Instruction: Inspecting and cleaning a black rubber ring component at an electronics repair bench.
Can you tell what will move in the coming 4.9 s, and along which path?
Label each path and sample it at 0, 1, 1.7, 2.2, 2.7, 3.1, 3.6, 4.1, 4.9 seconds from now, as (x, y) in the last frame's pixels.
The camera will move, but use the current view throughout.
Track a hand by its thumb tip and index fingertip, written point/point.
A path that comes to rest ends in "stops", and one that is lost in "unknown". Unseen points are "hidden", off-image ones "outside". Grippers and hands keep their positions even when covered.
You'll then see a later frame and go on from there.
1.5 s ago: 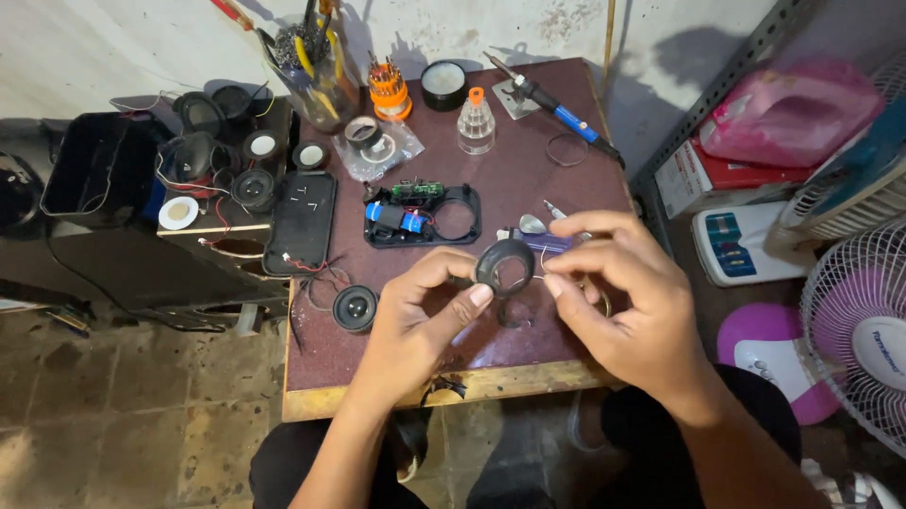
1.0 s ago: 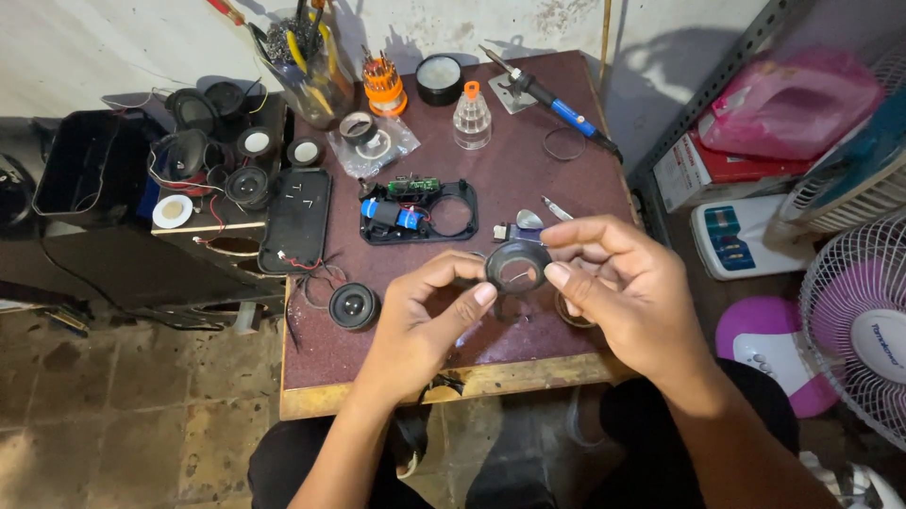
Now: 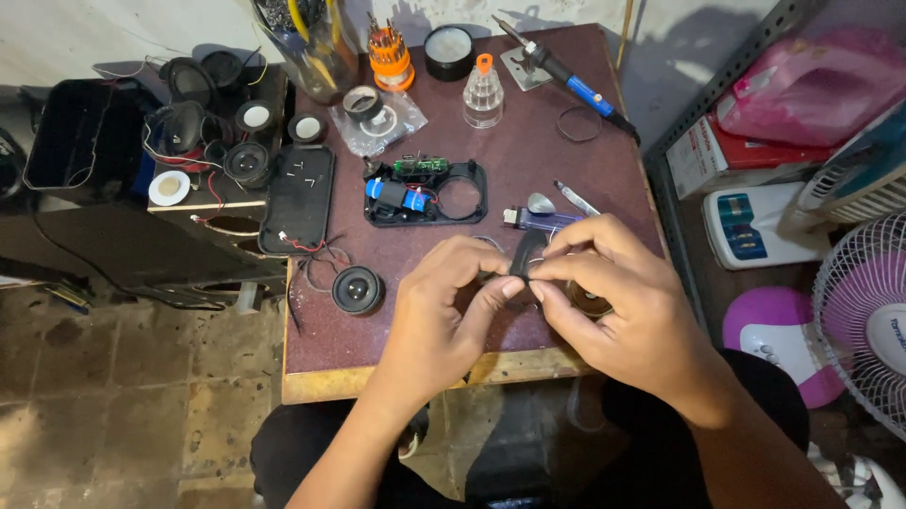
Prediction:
black rubber speaker ring: (528, 259) (531, 263) (520, 275) (531, 272) (532, 268) (532, 248) (540, 265) (532, 259) (527, 288)
left hand: (516, 279)/(508, 279) (526, 284)/(520, 279) (511, 294)/(497, 310) (518, 286)/(522, 295) (518, 286)/(513, 287) (512, 274)/(513, 272) (516, 279)/(516, 270) (510, 271)/(518, 268) (520, 286)/(524, 287)
right hand: (545, 282)/(534, 270) (551, 277)/(549, 273) (537, 291)/(541, 293) (544, 282)/(539, 279) (542, 281)/(536, 277) (574, 251)/(561, 204) (569, 269)/(556, 247) (546, 259)/(548, 248) (546, 273)/(542, 275)

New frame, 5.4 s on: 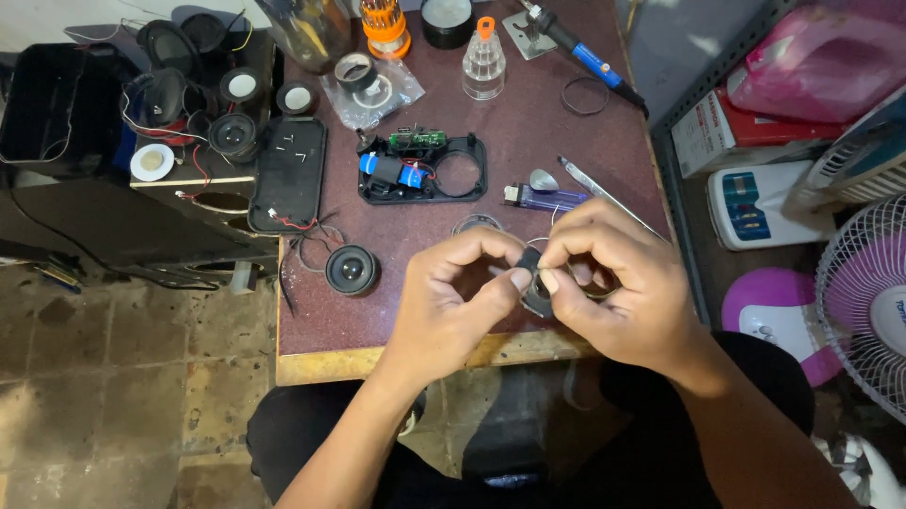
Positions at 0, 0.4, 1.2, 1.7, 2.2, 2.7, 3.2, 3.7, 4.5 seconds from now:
black rubber speaker ring: (534, 279) (535, 265) (532, 274) (533, 267) (532, 276) (535, 276) (536, 257) (535, 263) (533, 255)
right hand: (546, 267)/(548, 269) (547, 258)/(545, 251) (551, 260)/(539, 263) (544, 267)/(541, 262) (548, 263)/(540, 258) (546, 260)/(540, 256) (542, 256)/(544, 245) (544, 265)/(543, 257) (537, 262)/(542, 254)

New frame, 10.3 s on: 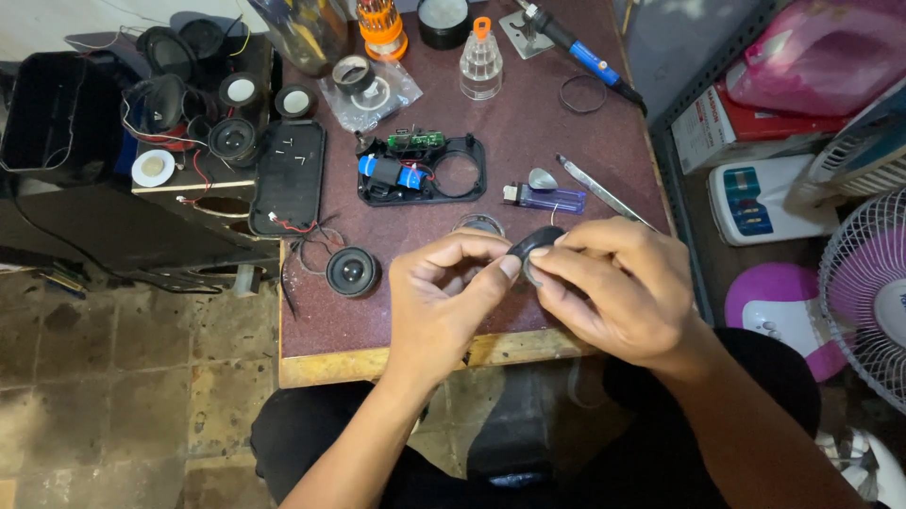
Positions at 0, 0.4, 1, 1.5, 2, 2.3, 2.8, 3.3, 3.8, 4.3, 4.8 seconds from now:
left hand: (513, 262)/(517, 263) (518, 270)/(520, 271) (510, 260)/(514, 261) (515, 261)/(518, 262) (516, 267)/(519, 271) (517, 270)/(516, 273) (522, 267)/(521, 271) (520, 270)/(517, 282) (516, 269)/(517, 269) stops

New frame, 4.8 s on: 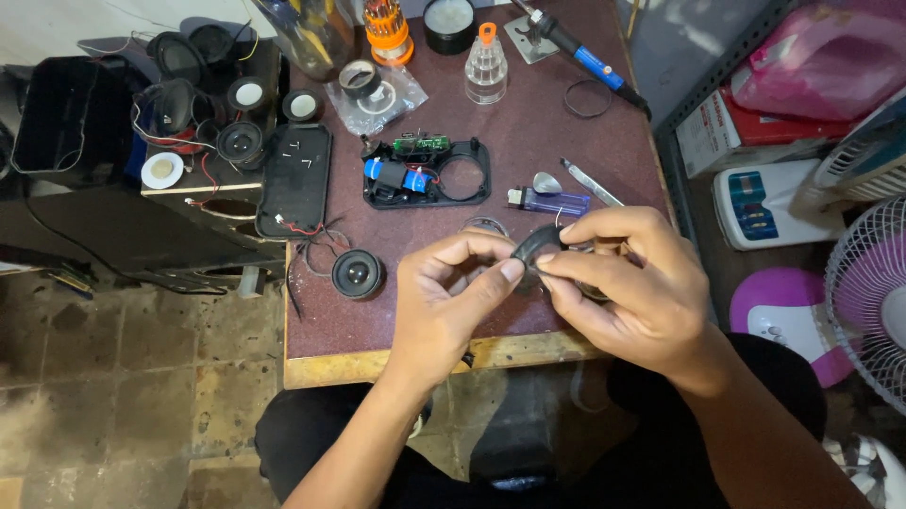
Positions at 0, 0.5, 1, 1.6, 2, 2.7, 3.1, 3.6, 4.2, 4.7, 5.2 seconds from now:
black rubber speaker ring: (537, 253) (537, 252) (543, 255) (503, 243) (510, 244) (528, 246) (531, 250) (547, 279) (559, 285) stops
left hand: (515, 267)/(518, 266) (523, 269)/(524, 265) (522, 272)/(523, 274) (473, 257)/(480, 256) (476, 260)/(484, 257) (491, 272)/(494, 265) (496, 267)/(502, 251) (525, 290)/(519, 278) (514, 282)/(528, 279) (521, 280)/(528, 284) (515, 266)/(535, 274)
right hand: (549, 263)/(548, 259) (547, 262)/(540, 260) (564, 258)/(565, 254) (562, 238)/(544, 231) (555, 248)/(534, 253) (565, 237)/(548, 234) (568, 235)/(548, 234) (565, 251)/(539, 241) (584, 248)/(563, 230) (573, 255)/(555, 235) (577, 259)/(561, 238)

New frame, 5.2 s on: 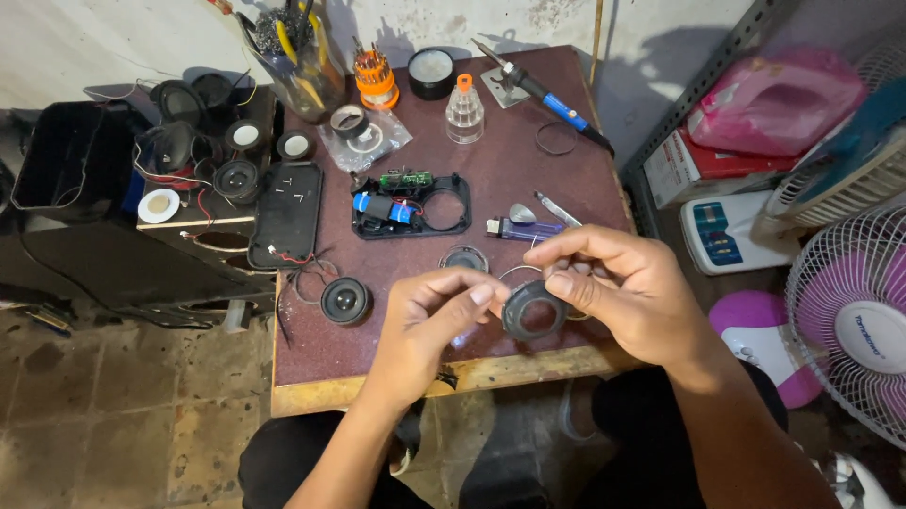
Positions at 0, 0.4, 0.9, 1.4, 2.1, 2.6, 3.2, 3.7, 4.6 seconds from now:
black rubber speaker ring: (534, 310) (533, 307) (524, 289) (524, 301) (525, 310) (527, 308) (525, 315) (526, 330) (524, 274)
left hand: (492, 287)/(511, 295) (509, 309)/(513, 307) (504, 295)/(511, 296) (510, 300)/(516, 294) (516, 307)/(521, 301) (513, 309)/(517, 305) (515, 309)/(520, 307) (522, 321)/(524, 321) (510, 299)/(512, 298)
right hand: (549, 281)/(534, 262) (542, 273)/(539, 249) (532, 296)/(529, 301) (531, 299)/(527, 302) (527, 296)/(533, 300) (534, 301)/(536, 307) (532, 314)/(537, 315) (535, 306)/(539, 317) (525, 306)/(532, 284)

